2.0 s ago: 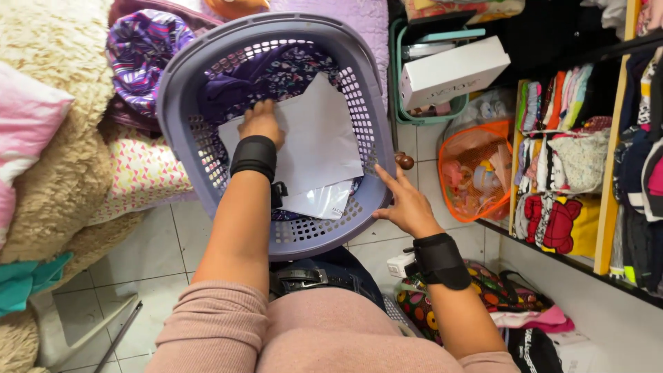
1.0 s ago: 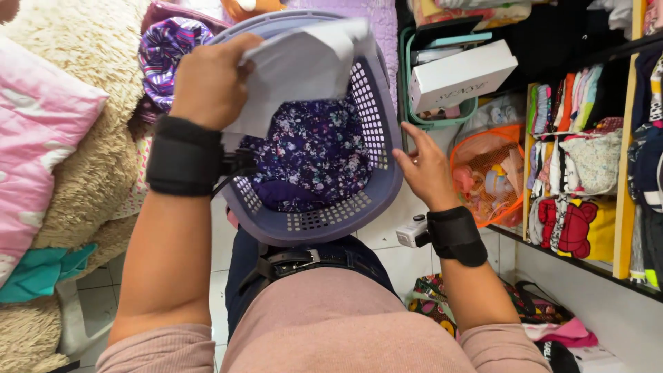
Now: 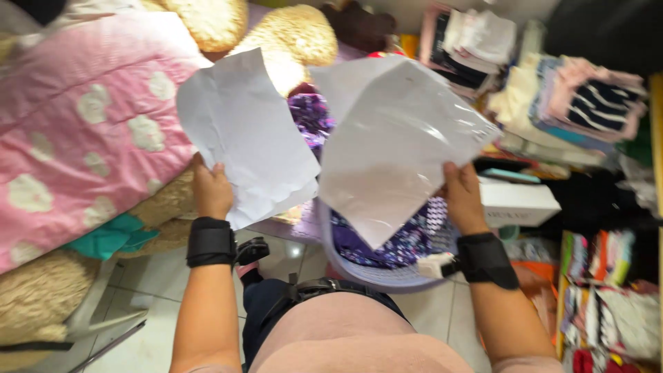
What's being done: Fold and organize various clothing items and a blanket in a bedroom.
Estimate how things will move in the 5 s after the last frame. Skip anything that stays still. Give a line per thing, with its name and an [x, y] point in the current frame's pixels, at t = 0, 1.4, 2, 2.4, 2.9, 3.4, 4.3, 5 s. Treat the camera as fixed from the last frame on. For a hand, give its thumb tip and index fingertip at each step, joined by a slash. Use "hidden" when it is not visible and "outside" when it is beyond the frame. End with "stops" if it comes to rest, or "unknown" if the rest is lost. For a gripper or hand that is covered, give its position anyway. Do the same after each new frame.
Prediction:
loose white paper sheets: [247, 135] [48, 143] outside outside outside outside hidden hidden
clear plastic sleeve with white insert: [399, 145] [85, 199] outside outside outside outside [140, 223] [183, 184]
left hand: [222, 161]/[205, 146] [42, 179]/[46, 173] outside outside outside outside [70, 234]/[79, 221] [107, 187]/[116, 180]
right hand: [448, 163]/[442, 157] [112, 177]/[90, 174] outside outside outside outside [163, 245]/[182, 225] [163, 267]/[202, 241]

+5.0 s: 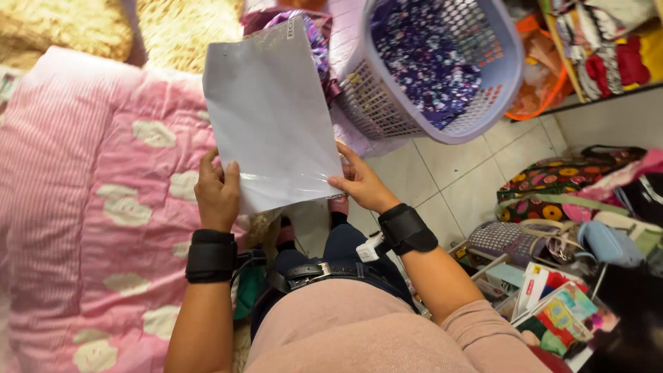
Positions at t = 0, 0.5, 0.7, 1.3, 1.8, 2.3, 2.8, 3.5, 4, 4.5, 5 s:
clear plastic sleeve with white insert: [272, 116] [372, 32] [404, 22] [378, 33] stops
purple patterned bonnet with pink piece: [314, 41] [314, 41] [314, 41] [314, 41] [258, 53] [267, 60] outside [397, 71] stops
maroon quilted tote bag: [295, 23] [295, 23] [295, 23] [295, 23] [295, 23] [295, 23] [295, 23] [295, 23] [265, 25] [259, 60] [260, 7]
left hand: [232, 161]/[226, 155] [342, 91]/[346, 71] [396, 61]/[403, 42] [321, 73]/[316, 69] [261, 83]/[234, 76] [252, 58]/[231, 32] outside [268, 48]/[249, 14] [244, 56]/[233, 33] [255, 136]/[241, 150] [244, 86]/[231, 82]
right hand: [331, 182]/[332, 145] [435, 92]/[434, 69] [466, 50]/[466, 28] [402, 68]/[397, 53] [323, 60]/[323, 32] [314, 71]/[325, 27] [323, 91]/[326, 79] [328, 83]/[335, 66] [325, 94]/[328, 70] [322, 83]/[328, 60] [331, 89]/[334, 58]

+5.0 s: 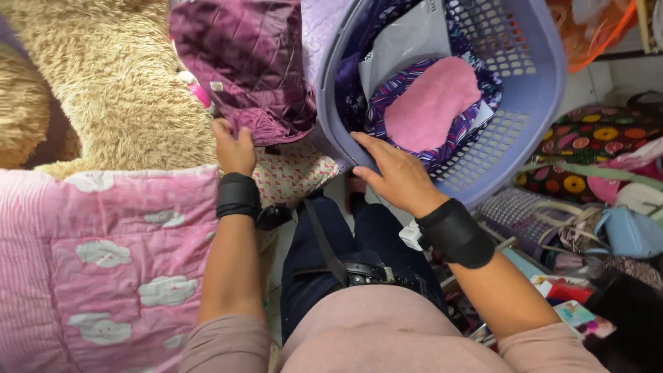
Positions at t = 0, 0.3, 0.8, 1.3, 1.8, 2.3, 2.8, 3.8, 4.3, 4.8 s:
maroon quilted tote bag: [247, 67] [252, 115] [313, 195] outside [540, 9] outside outside outside outside outside
left hand: [242, 130]/[227, 127] [233, 114]/[227, 97] [188, 107]/[203, 94] unknown
right hand: [356, 172]/[355, 132] [364, 180]/[366, 136] [366, 246]/[347, 175] [592, 49]/[614, 10] outside outside outside outside outside outside

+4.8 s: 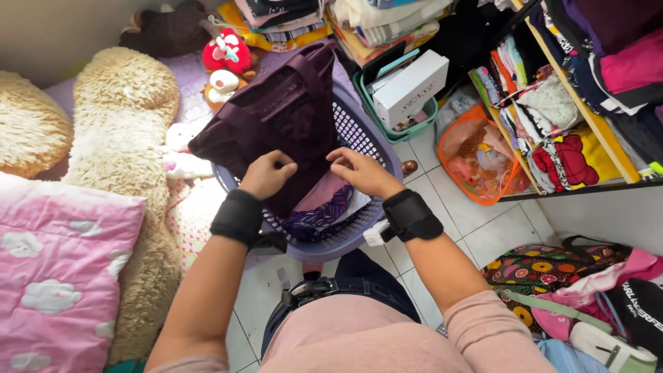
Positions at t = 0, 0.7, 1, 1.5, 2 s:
left hand: [295, 167]/[291, 161] [271, 138]/[273, 130] [258, 181]/[264, 175] [198, 121]/[194, 67] [197, 139]/[215, 110]
right hand: [334, 169]/[329, 160] [333, 174]/[326, 163] [330, 175]/[322, 165] [328, 172]/[320, 157] [313, 179]/[305, 163]

